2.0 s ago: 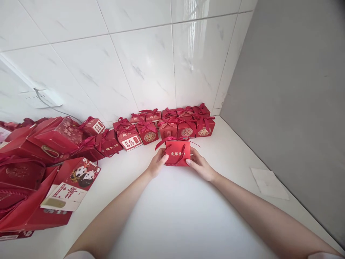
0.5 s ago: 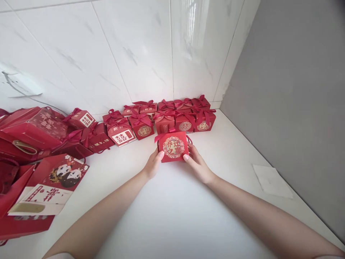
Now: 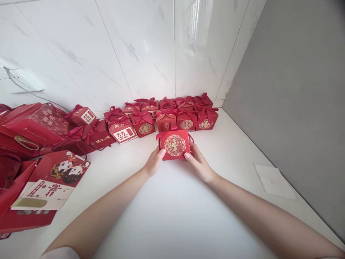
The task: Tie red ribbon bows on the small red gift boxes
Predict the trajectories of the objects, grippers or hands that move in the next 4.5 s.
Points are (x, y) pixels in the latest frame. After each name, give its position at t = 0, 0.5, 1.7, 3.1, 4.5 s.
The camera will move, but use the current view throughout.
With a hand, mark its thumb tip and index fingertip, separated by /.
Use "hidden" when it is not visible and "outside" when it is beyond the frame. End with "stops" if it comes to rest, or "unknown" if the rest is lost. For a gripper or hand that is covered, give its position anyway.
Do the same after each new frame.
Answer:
small red gift box with ribbon bow and cord handles: (175, 145) (174, 144) (171, 147) (177, 144) (169, 156)
left hand: (166, 148)/(170, 137) (164, 147)/(170, 138) (161, 145)/(170, 142) (162, 144)/(177, 153) (143, 138)/(146, 135)
right hand: (185, 153)/(184, 141) (187, 153)/(185, 139) (181, 162)/(184, 139) (187, 151)/(187, 139) (199, 147)/(198, 146)

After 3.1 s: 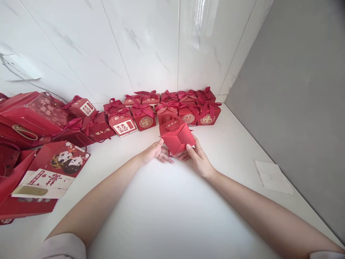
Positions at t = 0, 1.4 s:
small red gift box with ribbon bow and cord handles: (177, 137) (168, 150)
left hand: (162, 137)/(177, 147) (143, 131)/(146, 128)
right hand: (188, 145)/(188, 134) (199, 141)/(199, 140)

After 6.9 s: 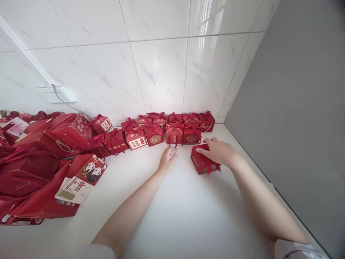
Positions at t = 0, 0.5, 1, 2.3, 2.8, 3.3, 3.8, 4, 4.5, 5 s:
small red gift box with ribbon bow and gold emblem: (205, 160) (183, 186) (181, 191) (178, 188) (181, 184) (178, 180) (179, 181) stops
left hand: (177, 152)/(178, 150) (180, 153)/(182, 156) (176, 181)/(183, 174) unknown
right hand: (198, 147)/(203, 144) (198, 198)/(182, 168) (197, 184)/(201, 179) (194, 186)/(197, 190) (193, 175)/(196, 177) (181, 189)/(182, 194) (193, 207)/(191, 214) (189, 218)/(189, 224) (194, 181)/(192, 181) (188, 179)/(196, 180)

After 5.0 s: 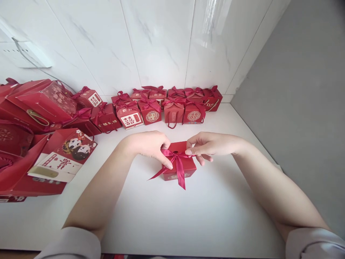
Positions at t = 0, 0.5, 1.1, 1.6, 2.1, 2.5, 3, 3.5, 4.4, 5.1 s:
small red gift box with ribbon bow and gold emblem: (178, 161) (180, 162) (179, 162) (180, 159) (183, 159) (183, 161) (183, 160) (184, 163) stops
left hand: (175, 170)/(161, 154) (176, 153)/(164, 155) (168, 156)/(156, 167) (170, 155)/(158, 166) (170, 159)/(158, 169) (166, 156)/(169, 186) (173, 165)/(167, 182) (174, 178)/(169, 189) (178, 182)/(179, 191) (169, 163)/(172, 153)
right hand: (187, 157)/(196, 159) (191, 157)/(198, 162) (192, 158)/(197, 161) (190, 153)/(196, 158) (190, 151)/(198, 156) (189, 151)/(197, 155) (190, 151)/(197, 156) (189, 155)/(198, 157) (190, 156)/(201, 153) (189, 132)/(194, 141)

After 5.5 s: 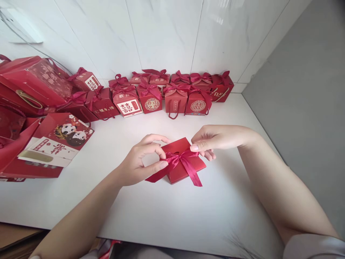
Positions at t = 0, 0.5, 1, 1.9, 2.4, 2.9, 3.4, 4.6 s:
small red gift box with ribbon bow and gold emblem: (182, 160) (170, 153) (165, 149) (164, 156) stops
left hand: (165, 161)/(164, 163) (163, 153)/(155, 161) (155, 141)/(151, 155) (153, 141)/(145, 157) (157, 150)/(146, 157) (157, 146)/(145, 160) (155, 142)/(148, 159) (156, 137)/(157, 149)
right hand: (192, 154)/(204, 157) (188, 156)/(196, 152) (181, 157)/(190, 160) (188, 159)/(196, 164) (188, 159)/(200, 161) (189, 161)/(199, 163) (190, 164)/(200, 165) unknown

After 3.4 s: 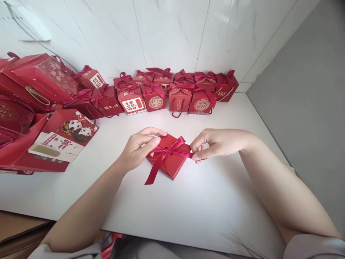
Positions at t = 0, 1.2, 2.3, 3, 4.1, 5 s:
left hand: (159, 139)/(151, 156) (160, 135)/(161, 146) (170, 156)/(163, 152) (171, 158)/(165, 159) (157, 139)/(153, 142) (144, 158)/(142, 163)

